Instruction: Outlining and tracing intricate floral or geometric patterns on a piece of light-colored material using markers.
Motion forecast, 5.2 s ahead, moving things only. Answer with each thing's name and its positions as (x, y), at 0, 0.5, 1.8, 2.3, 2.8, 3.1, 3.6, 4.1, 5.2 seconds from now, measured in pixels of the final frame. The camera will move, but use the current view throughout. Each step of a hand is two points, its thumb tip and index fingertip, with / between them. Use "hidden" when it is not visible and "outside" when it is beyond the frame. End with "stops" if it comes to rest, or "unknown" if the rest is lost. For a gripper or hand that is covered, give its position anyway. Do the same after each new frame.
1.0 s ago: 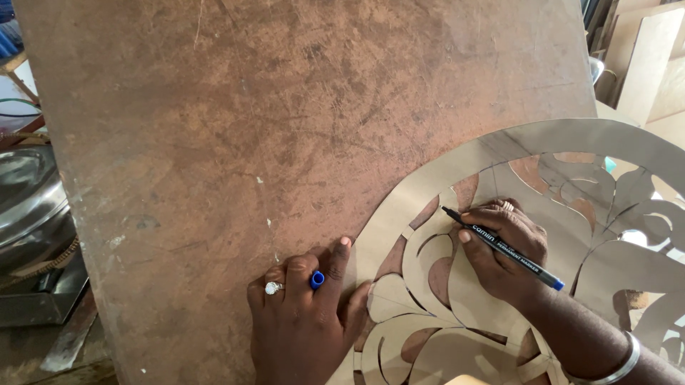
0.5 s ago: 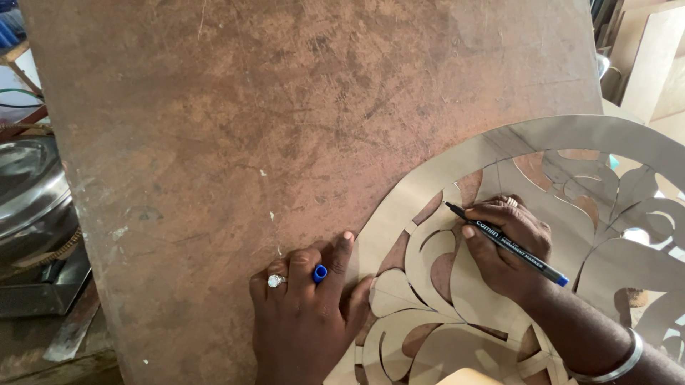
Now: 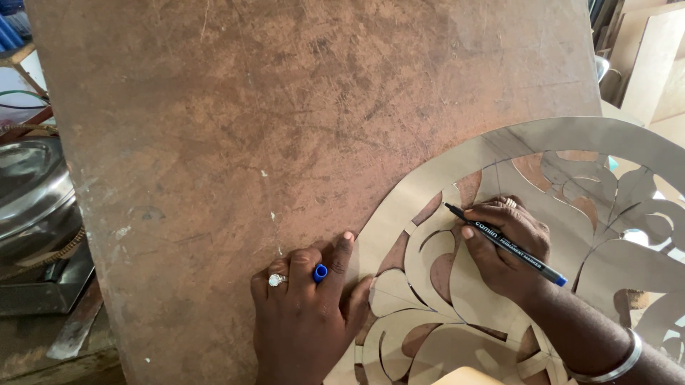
black permanent marker with blue end: (505, 244) (506, 243) (505, 244) (504, 244) (505, 243) (505, 243) (505, 245) (506, 245) (517, 222)
blue marker cap: (320, 273) (319, 273) (318, 272) (319, 272) (319, 270) (320, 270) (318, 268) (320, 272) (337, 286)
left hand: (368, 282)/(343, 236) (369, 282)/(344, 236) (368, 280)/(343, 237) (368, 280)/(343, 235) (368, 278)/(344, 234) (367, 279)/(344, 234) (367, 279)/(344, 235) (366, 281)/(343, 237) (367, 302)/(359, 259)
right hand: (465, 225)/(469, 213) (464, 224)/(469, 214) (463, 224)/(469, 213) (463, 224)/(469, 214) (464, 224)/(469, 212) (464, 223)/(470, 213) (464, 225)/(471, 215) (466, 225)/(471, 214) (479, 217)/(479, 208)

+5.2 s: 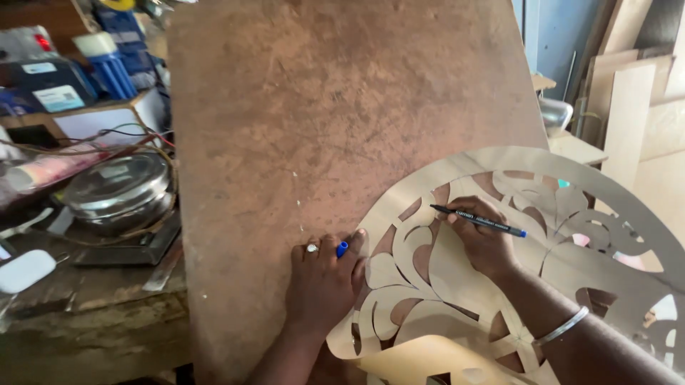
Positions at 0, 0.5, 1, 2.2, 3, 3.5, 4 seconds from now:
black permanent marker with blue end: (478, 220) (476, 233) (474, 231) (491, 209) (499, 207) (466, 212) (463, 214)
right hand: (450, 216)/(451, 210) (451, 230)/(449, 223) (448, 227)/(448, 219) (464, 205)/(460, 198) (476, 202)/(470, 195) (441, 209)/(442, 201) (440, 208)/(439, 200)

